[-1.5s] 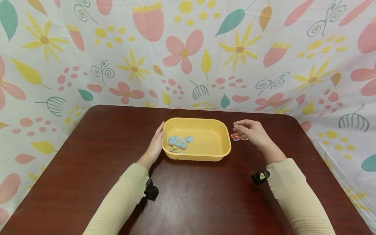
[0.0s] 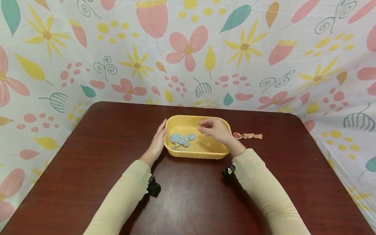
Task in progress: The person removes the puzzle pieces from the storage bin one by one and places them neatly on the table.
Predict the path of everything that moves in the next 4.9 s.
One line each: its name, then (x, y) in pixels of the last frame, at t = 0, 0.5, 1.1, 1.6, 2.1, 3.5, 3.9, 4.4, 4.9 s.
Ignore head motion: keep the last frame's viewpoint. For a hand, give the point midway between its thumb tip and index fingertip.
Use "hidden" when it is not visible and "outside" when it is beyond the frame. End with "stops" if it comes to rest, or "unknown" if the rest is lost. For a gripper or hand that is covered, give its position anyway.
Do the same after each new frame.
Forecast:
small light blue star-shaped puzzle piece: (192, 137) (192, 137) (191, 137) (193, 139) (196, 134) (232, 124) (243, 125) (254, 128) (261, 130)
right hand: (205, 127) (201, 131) (197, 136) (199, 140) (202, 133) (239, 122) (251, 123) (263, 126) (271, 128)

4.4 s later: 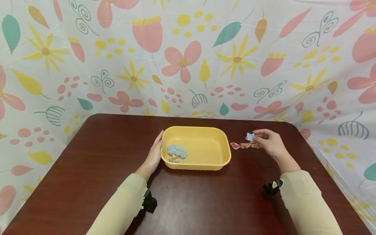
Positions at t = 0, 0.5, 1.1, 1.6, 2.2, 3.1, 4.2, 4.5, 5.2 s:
small light blue star-shaped puzzle piece: (250, 137) (257, 139) (265, 140) (266, 144) (265, 145) hidden hidden (264, 146) (264, 146)
right hand: (259, 135) (267, 136) (275, 138) (275, 141) (275, 142) (267, 135) (234, 129) (226, 129) (204, 136)

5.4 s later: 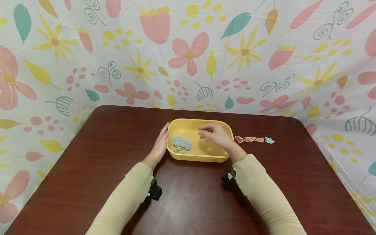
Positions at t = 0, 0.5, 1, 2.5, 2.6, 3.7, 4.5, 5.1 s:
light blue puzzle piece with a yellow tip: (181, 144) (181, 144) (179, 144) (185, 145) (186, 145) (193, 129) (213, 128) (232, 131)
right hand: (205, 131) (194, 134) (187, 142) (189, 142) (189, 141) (201, 129) (220, 126) (240, 127)

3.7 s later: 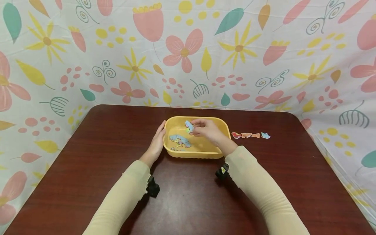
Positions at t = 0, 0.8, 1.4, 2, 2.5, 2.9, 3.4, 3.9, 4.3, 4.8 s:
light blue puzzle piece with a yellow tip: (189, 127) (209, 125) (228, 128) (241, 131) (259, 131) (270, 132) (277, 135) stops
right hand: (197, 127) (216, 122) (236, 123) (250, 128) (270, 129) (282, 129) (288, 132) (287, 134) (290, 130) (264, 118)

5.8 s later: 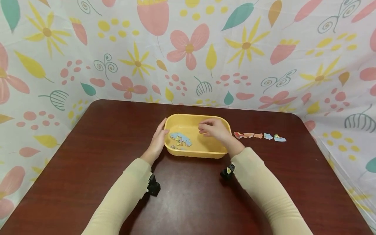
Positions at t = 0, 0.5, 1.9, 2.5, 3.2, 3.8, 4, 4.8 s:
long blue and yellow puzzle piece: (176, 137) (176, 137) (179, 136) (186, 132) (199, 126) (213, 122) (219, 123) (236, 128)
right hand: (205, 125) (189, 127) (184, 134) (193, 126) (208, 122) (224, 118) (231, 119) (249, 125)

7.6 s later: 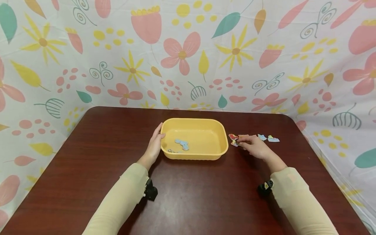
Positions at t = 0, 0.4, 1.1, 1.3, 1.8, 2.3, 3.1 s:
right hand: (244, 143) (244, 143) (234, 130) (228, 128) (210, 130) (195, 133) (183, 138)

